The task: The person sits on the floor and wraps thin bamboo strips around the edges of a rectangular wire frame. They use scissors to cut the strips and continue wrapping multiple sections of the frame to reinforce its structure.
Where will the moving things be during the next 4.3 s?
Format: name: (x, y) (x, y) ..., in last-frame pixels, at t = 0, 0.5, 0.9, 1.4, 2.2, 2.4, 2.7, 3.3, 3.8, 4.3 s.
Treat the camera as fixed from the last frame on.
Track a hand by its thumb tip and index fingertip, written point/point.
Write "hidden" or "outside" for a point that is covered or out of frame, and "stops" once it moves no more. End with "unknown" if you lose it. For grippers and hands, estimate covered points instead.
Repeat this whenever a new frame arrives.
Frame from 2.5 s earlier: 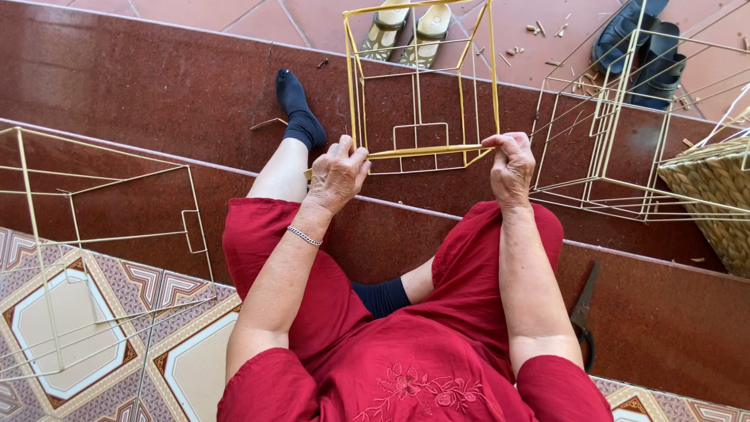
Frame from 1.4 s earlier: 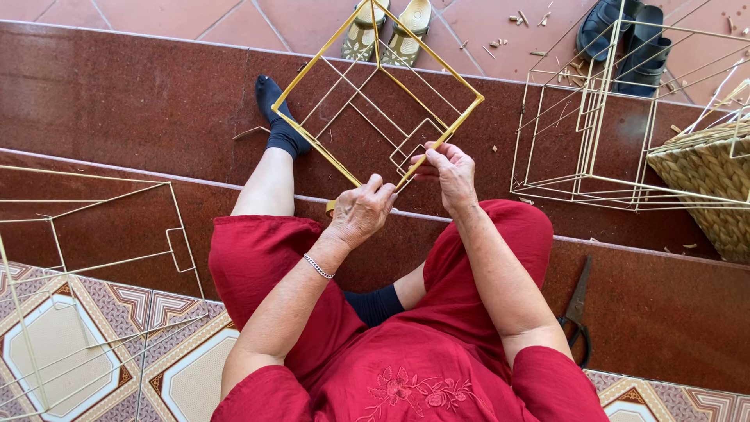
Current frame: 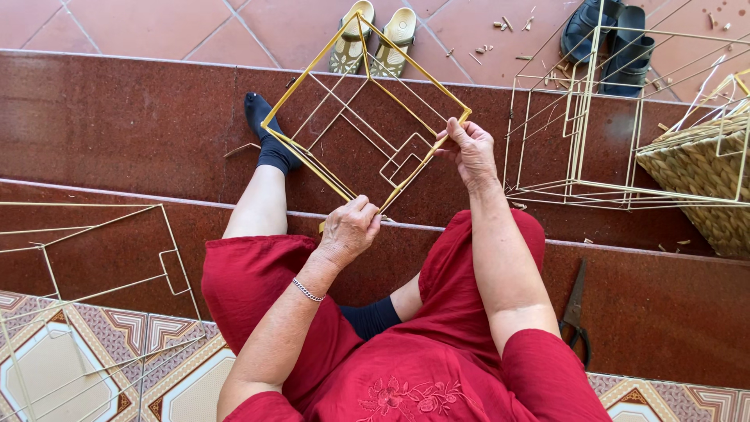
wire basket frame with yellow taped edges: (366, 117) (365, 117) (363, 114) (369, 107) (355, 122) (353, 125) (350, 131) (360, 118) (349, 128) (331, 127)
roll of yellow tape: (326, 227) (327, 230) (325, 230) (335, 220) (357, 215) (361, 214) (370, 212) (372, 206) (377, 227) (371, 230)
large black scissors: (572, 320) (572, 320) (572, 320) (572, 320) (572, 320) (572, 320) (571, 317) (592, 324) (457, 262) (428, 243)
left hand: (378, 217)/(372, 216) (378, 221)/(371, 222) (374, 218)/(370, 219) (391, 205)/(381, 204) (392, 200)/(380, 187) (372, 201)/(362, 171) (378, 208)/(372, 195) (381, 192)/(378, 190) (381, 202)/(378, 205) (370, 202)/(369, 203)
right hand: (453, 119)/(450, 127) (460, 113)/(445, 123) (459, 113)/(458, 125) (466, 113)/(445, 123) (412, 187)/(406, 187) (506, 230)/(499, 226) (560, 325)/(583, 317) (577, 334)/(604, 328) (471, 274)/(459, 252) (439, 246)/(441, 256)

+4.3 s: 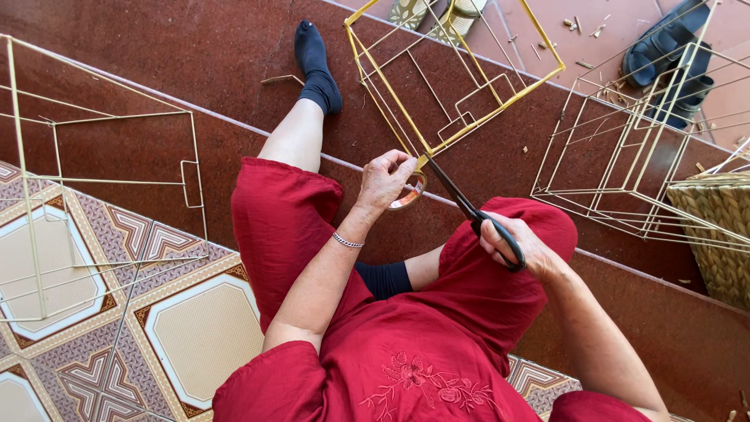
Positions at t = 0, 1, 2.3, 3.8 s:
wire basket frame with yellow taped edges: (450, 59) (496, 66) stops
roll of yellow tape: (405, 191) (419, 165) (475, 159) (459, 111)
large black scissors: (476, 216) (569, 277) (548, 361) (548, 361)
left hand: (414, 162)/(411, 163) (416, 165)/(412, 161) (477, 156)/(477, 150) (469, 108)/(468, 99)
right hand: (479, 222)/(472, 234) (547, 291)/(575, 257) (516, 184)/(523, 167) (511, 109)/(514, 113)

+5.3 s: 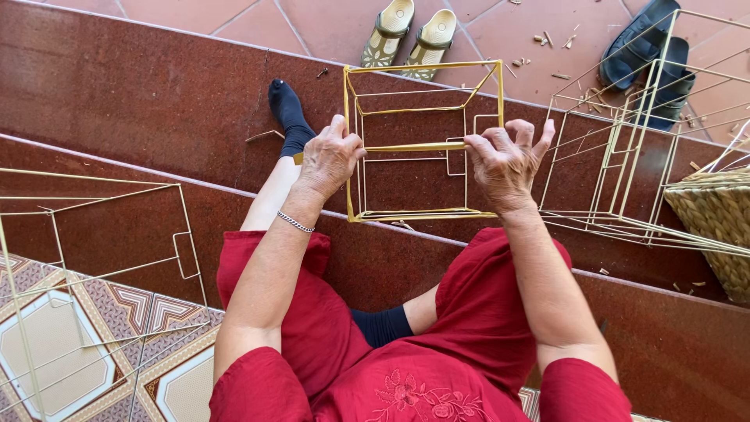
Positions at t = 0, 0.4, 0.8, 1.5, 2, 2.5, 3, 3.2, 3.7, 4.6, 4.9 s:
wire basket frame with yellow taped edges: (423, 141) (424, 141) (450, 123) (449, 112) (468, 123) (461, 104) (447, 106) (449, 115) (446, 115) (448, 114) (453, 110)
roll of yellow tape: (305, 158) (306, 152) (341, 173) (359, 175) (371, 177) (381, 160) (372, 183) (376, 185) (377, 180) (386, 186) (386, 186)
large black scissors: (572, 384) (572, 384) (572, 384) (572, 384) (572, 384) (582, 356) (616, 345) (573, 306) (427, 213) (411, 195) (416, 200)
left hand: (363, 151)/(355, 149) (364, 151)/(358, 146) (396, 157)/(386, 154) (396, 153)/(379, 156) (395, 143)/(378, 145) (380, 148)/(371, 127) (386, 153)/(377, 160) (387, 162)/(385, 161) (386, 157)/(385, 158) (390, 159)/(390, 160) (392, 160)/(392, 160)
right hand: (465, 144)/(469, 142) (472, 141)/(474, 139) (481, 111)/(481, 112) (498, 105)/(497, 100) (500, 148)/(515, 120) (571, 376)/(594, 374) (596, 354)/(623, 344) (588, 337)/(559, 286) (440, 217)/(443, 233) (427, 192)/(422, 207) (423, 205)/(418, 207)

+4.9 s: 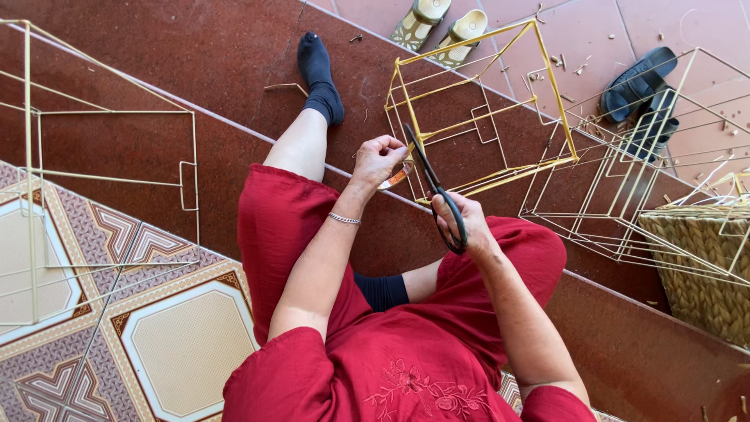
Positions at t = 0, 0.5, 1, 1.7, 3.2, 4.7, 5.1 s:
wire basket frame with yellow taped edges: (479, 114) (484, 107) (485, 100) (464, 86) (511, 98) (511, 98) (504, 104)
roll of yellow tape: (395, 173) (428, 220) (443, 181) (400, 125) (487, 149) (485, 114) (404, 98)
large black scissors: (436, 191) (585, 284) (545, 350) (553, 359) stops
left hand: (407, 149)/(406, 149) (432, 219)/(430, 215) (444, 178)/(440, 180) (413, 91)/(414, 93) (489, 150)/(492, 144) (490, 107)/(487, 108) (428, 97)/(408, 91)
right hand: (437, 198)/(427, 199) (542, 299)/(569, 275) (512, 354)/(546, 353) (542, 193)/(561, 177) (501, 161)/(513, 150) (550, 116)/(569, 112) (549, 116)/(564, 114)

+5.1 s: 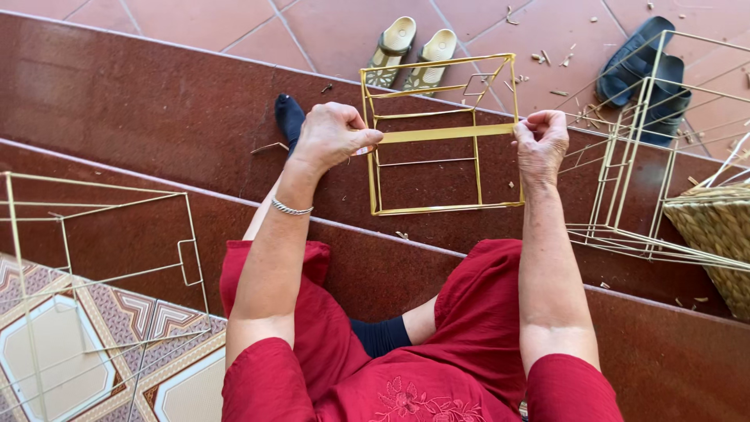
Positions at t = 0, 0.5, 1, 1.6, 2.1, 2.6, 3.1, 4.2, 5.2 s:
wire basket frame with yellow taped edges: (442, 134) (439, 133) (434, 137) (428, 138) (429, 139) (427, 142) (390, 130) (435, 140) (429, 141)
roll of yellow tape: (357, 143) (345, 143) (323, 158) (327, 160) (356, 150) (353, 160) (358, 137) (369, 142) (316, 142)
left hand: (378, 137)/(361, 135) (376, 141)/(351, 134) (377, 149)/(366, 146) (378, 148)/(370, 141) (370, 155)/(361, 111) (360, 150)/(358, 152) (342, 124)/(351, 149) (385, 123)/(373, 131) (372, 147)/(364, 141)
right hand: (518, 122)/(532, 117) (516, 123)/(522, 122) (502, 127)/(507, 131) (462, 134)/(466, 136) (376, 147)/(373, 142) (369, 147)/(375, 148) (409, 113)/(417, 117) (508, 138)/(521, 130) (495, 144)/(501, 144)

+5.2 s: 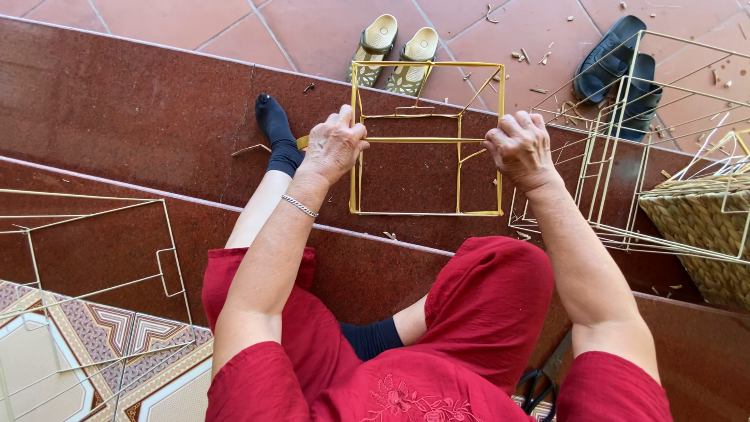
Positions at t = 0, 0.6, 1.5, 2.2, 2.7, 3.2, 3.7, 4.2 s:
roll of yellow tape: (308, 142) (315, 155) (318, 144) (340, 149) (343, 147) (330, 147) stops
left hand: (365, 146)/(357, 140) (369, 147)/(362, 140) (361, 109)/(356, 113) (361, 86)/(362, 90) (340, 112)/(336, 120) (354, 164)/(367, 162) (356, 167)/(356, 166) (362, 188)/(368, 190)
right hand: (487, 141)/(493, 141) (434, 134)/(433, 141) (357, 136)/(363, 137) (357, 136)/(364, 140) (361, 131)/(362, 129) (470, 139)/(469, 135) (506, 155)/(505, 156) (507, 145)/(501, 152)

